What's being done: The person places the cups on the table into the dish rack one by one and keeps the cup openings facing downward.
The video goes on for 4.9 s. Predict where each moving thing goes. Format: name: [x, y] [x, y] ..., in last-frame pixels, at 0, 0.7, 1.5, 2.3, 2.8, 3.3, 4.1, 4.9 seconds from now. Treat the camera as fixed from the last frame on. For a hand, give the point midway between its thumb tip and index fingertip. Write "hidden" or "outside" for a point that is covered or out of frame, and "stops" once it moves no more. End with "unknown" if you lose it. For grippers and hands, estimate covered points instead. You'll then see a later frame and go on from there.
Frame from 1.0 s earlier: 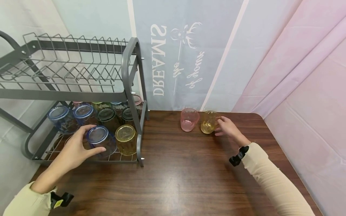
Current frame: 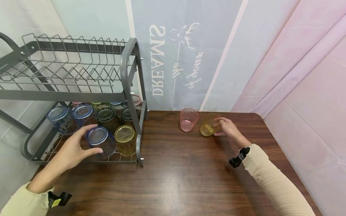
yellow glass cup: [210, 126] [210, 127] [211, 127] [199, 136] [187, 146] [184, 149] stops
left hand: [99, 139] [98, 138] [89, 132] [148, 149] [178, 146] [186, 149] [179, 150] [184, 147]
right hand: [221, 120] [221, 122] [222, 122] [209, 132] [196, 140] [189, 143] [189, 146] [178, 154]

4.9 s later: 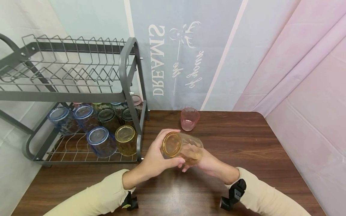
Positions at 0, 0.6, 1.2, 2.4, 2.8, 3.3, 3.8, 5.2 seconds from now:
yellow glass cup: [182, 148] [179, 151] [168, 150] [100, 156] [77, 148] [67, 136] [60, 134] [76, 138]
left hand: [185, 147] [182, 148] [174, 148] [106, 152] [81, 142] [66, 130] [58, 126] [78, 134]
right hand: [178, 154] [182, 147] [206, 121] [199, 114] [198, 116] stops

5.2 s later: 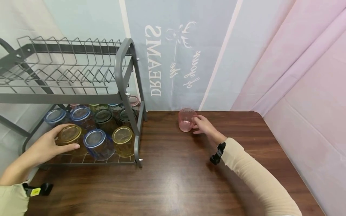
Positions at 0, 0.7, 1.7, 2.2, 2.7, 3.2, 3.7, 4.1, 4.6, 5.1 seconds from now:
yellow glass cup: [73, 140] [72, 144] [70, 147] stops
pink glass cup: [187, 120] [187, 120] [187, 121] [187, 121] [188, 122] [192, 123] [192, 126] [191, 129] [185, 137] [178, 142]
left hand: [75, 135] [73, 140] [73, 146] [72, 144] [70, 143] [65, 136] [63, 131] [84, 145] [119, 152] [160, 147]
right hand: [195, 117] [196, 118] [196, 119] [197, 118] [198, 119] [202, 118] [200, 122] [200, 124] [193, 132] [185, 137]

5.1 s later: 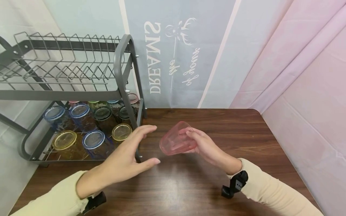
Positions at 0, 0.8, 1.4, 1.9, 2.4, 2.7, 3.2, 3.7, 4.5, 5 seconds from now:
pink glass cup: [177, 139] [169, 141] [168, 141] [168, 144] [166, 144] [160, 142] [145, 141] [108, 142] hidden hidden
left hand: [160, 144] [170, 146] [166, 146] [164, 140] [165, 138] [162, 136] [148, 134] [108, 134] unknown
right hand: [185, 135] [176, 138] [178, 142] [167, 153] [162, 147] [167, 155] [177, 150] [176, 149] [141, 154] [138, 158]

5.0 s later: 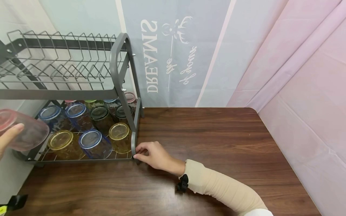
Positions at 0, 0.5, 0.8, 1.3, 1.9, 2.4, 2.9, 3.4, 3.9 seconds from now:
pink glass cup: hidden [23, 133] [26, 135] [35, 140] [40, 145] stops

